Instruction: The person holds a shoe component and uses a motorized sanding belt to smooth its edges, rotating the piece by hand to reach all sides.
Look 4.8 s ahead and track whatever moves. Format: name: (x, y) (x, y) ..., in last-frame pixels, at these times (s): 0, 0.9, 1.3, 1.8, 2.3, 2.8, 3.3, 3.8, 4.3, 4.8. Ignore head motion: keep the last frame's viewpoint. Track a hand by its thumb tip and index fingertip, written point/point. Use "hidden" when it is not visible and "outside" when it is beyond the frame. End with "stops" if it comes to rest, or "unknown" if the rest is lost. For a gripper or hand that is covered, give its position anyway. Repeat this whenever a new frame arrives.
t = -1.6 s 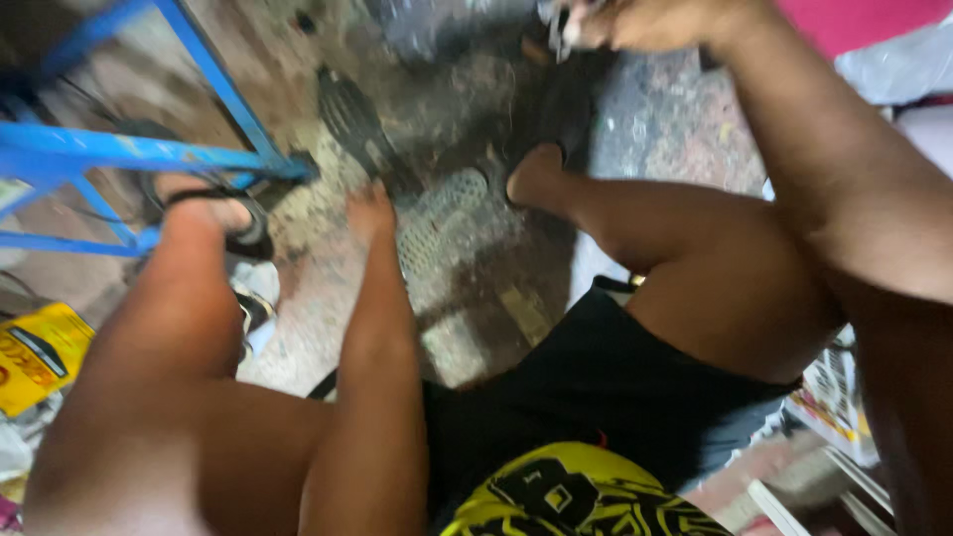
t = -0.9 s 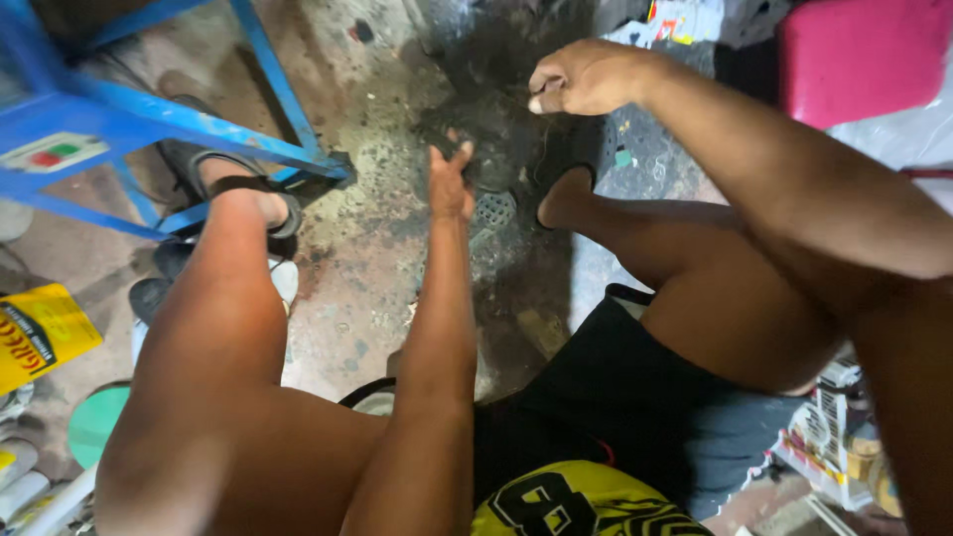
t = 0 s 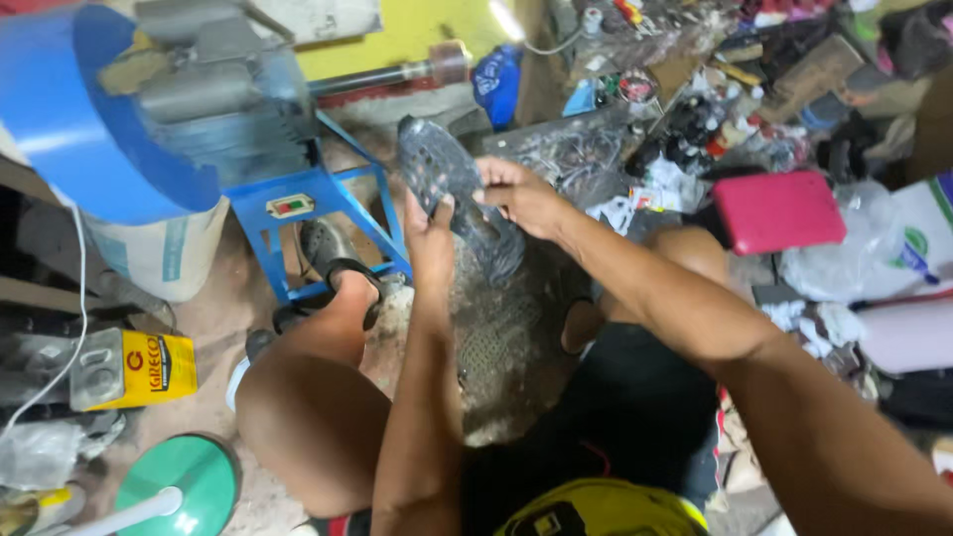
black studded shoe sole: (454, 194) (456, 202) (443, 242) stops
grey perforated shoe sole: (496, 342) (496, 342) (496, 342) (477, 315) (504, 290) (495, 181) (458, 182) (428, 131) (385, 78) (382, 61)
left hand: (452, 191)/(424, 159) (456, 224)/(443, 201) (445, 318)/(434, 322) (459, 358)/(433, 342) (488, 321)/(477, 308) (440, 208)/(446, 183) (431, 194)/(424, 169) (410, 139)/(409, 121) (375, 106)/(395, 92) (376, 96)/(396, 84)
right hand: (475, 188)/(461, 163) (474, 198)/(478, 201) (494, 215)/(489, 185) (504, 215)/(494, 176) (508, 196)/(505, 169) (493, 147)/(489, 112) (448, 181)/(437, 161) (439, 145)/(428, 123) (408, 103)/(402, 88) (409, 95)/(402, 74)

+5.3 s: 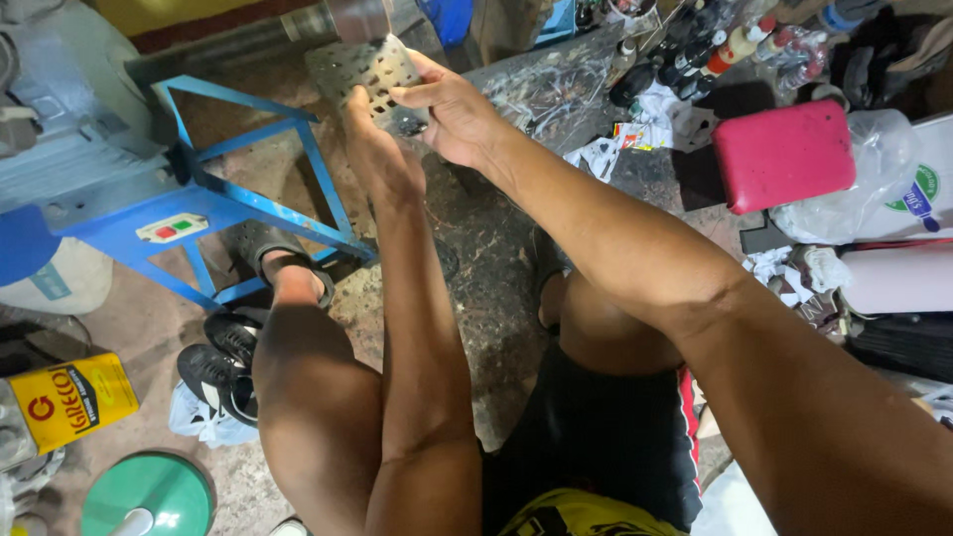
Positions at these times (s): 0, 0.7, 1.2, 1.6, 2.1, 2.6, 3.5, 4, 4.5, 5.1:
grey perforated shoe sole: (368, 83) (366, 72) (370, 90) (374, 89) (369, 93) (376, 96) (387, 110) (391, 83) (380, 79) (391, 83)
left hand: (350, 93)/(370, 71) (337, 81)/(365, 66) (345, 103)/(363, 78) (389, 121)/(367, 90) (372, 113)/(365, 88) (381, 115)/(369, 89) (402, 136)/(381, 123) (404, 97)/(376, 76) (395, 100)/(362, 82) (371, 97)/(387, 76)
right hand: (399, 96)/(385, 57) (389, 80)/(375, 57) (394, 103)/(374, 59) (392, 85)/(377, 66) (388, 89)/(375, 64) (389, 94)/(372, 69) (403, 113)/(380, 77) (404, 78)/(393, 60) (396, 81)/(386, 61) (401, 93)/(390, 68)

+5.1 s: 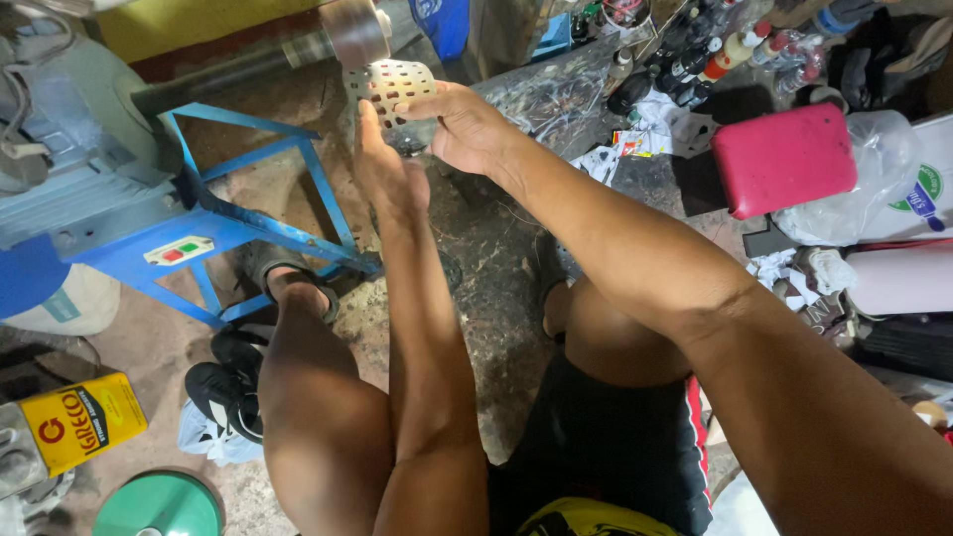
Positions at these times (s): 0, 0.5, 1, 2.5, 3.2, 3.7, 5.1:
grey perforated shoe sole: (393, 101) (395, 86) (414, 83) (404, 111) (411, 118) (400, 110) (416, 112)
left hand: (374, 115)/(389, 95) (348, 88)/(372, 72) (375, 90)/(397, 71) (369, 114)/(378, 87) (373, 124)/(388, 105) (365, 106)/(380, 89) (378, 104)/(391, 84)
right hand: (404, 110)/(392, 87) (401, 88)/(385, 73) (416, 87)/(403, 77) (404, 106)/(392, 99) (415, 129)/(400, 116) (398, 109)/(388, 98) (414, 109)/(403, 97)

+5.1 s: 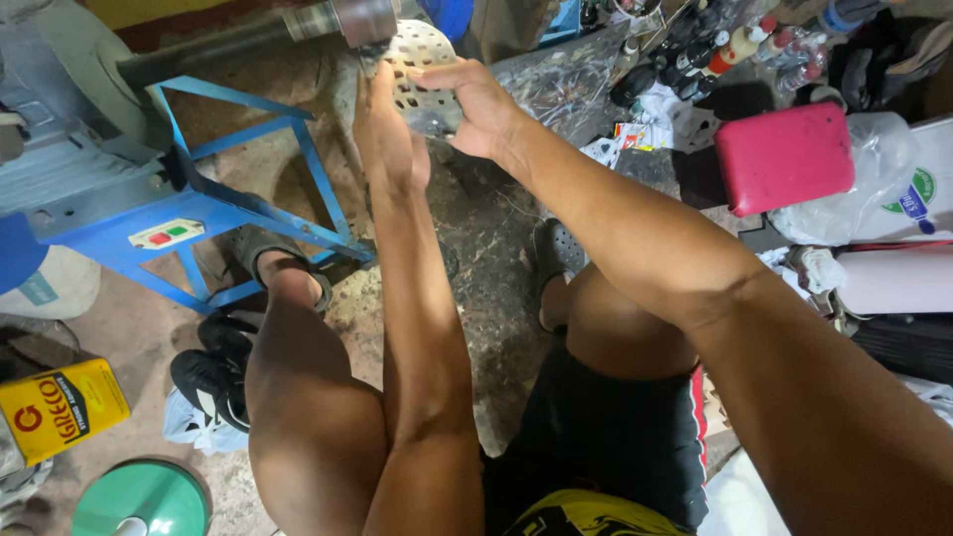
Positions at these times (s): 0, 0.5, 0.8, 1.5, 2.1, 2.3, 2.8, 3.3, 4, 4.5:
grey perforated shoe sole: (418, 79) (421, 83) (423, 105) (398, 81) (423, 80) (426, 95) (428, 86) (423, 94) (429, 85) (433, 94)
left hand: (379, 68)/(392, 48) (380, 78)/(395, 63) (384, 92)/(381, 53) (358, 63)/(364, 34) (376, 63)/(396, 43) (373, 85)/(388, 59) (369, 61)/(402, 47) (364, 79)/(399, 58) (371, 52)/(392, 31) (380, 69)/(408, 47)
right hand: (417, 76)/(405, 62) (421, 87)/(404, 71) (420, 88)/(407, 75) (392, 61)/(385, 47) (417, 60)/(406, 48) (424, 86)/(412, 66) (422, 58)/(405, 48) (420, 76)/(402, 67) (422, 60)/(404, 53) (431, 70)/(410, 64)

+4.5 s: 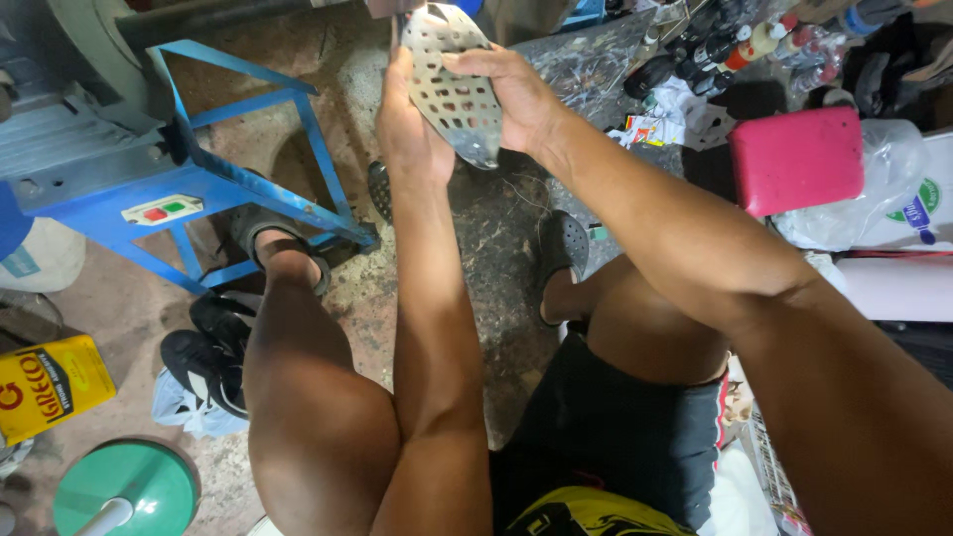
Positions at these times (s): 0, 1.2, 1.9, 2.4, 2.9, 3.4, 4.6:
grey perforated shoe sole: (451, 86) (450, 107) (448, 110) (456, 114) (451, 96) (448, 110) (441, 93)
left hand: (396, 57)/(426, 34) (400, 68)/(400, 23) (407, 77)/(397, 23) (415, 78)/(410, 31) (411, 54)/(398, 1) (405, 73)/(401, 28) (415, 35)/outside
right hand: (453, 62)/(429, 53) (448, 69)/(421, 38) (440, 75)/(410, 33) (440, 83)/(421, 61) (437, 56)/(412, 20) (429, 102)/(411, 56) (440, 35)/(408, 11)

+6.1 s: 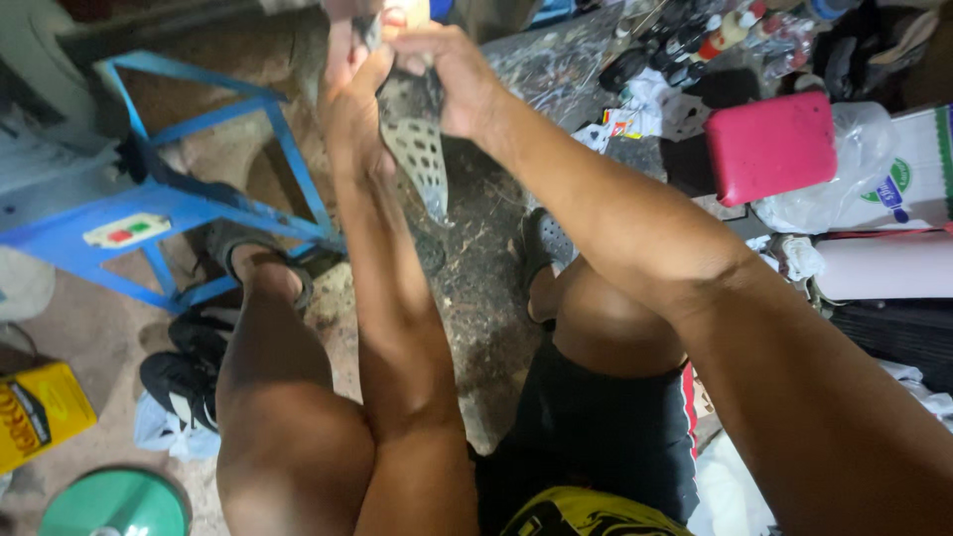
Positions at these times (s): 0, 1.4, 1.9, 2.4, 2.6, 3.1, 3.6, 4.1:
grey perforated shoe sole: (411, 112) (414, 123) (413, 116) (406, 104) (411, 111) (415, 87) (414, 90) (417, 76)
left hand: (387, 51)/outside (391, 69)/(341, 7) (391, 91)/(360, 23) (371, 57)/(351, 5) (381, 60)/(357, 0) (384, 101)/(361, 36) (365, 46)/(358, 10) (364, 40)/(356, 4)
right hand: (394, 38)/(413, 49) (386, 46)/(394, 41) (386, 55)/(395, 62) (404, 35)/(409, 53) (407, 43)/(422, 61) (415, 39)/(398, 26) (419, 16)/(406, 20) (411, 12)/(403, 17)

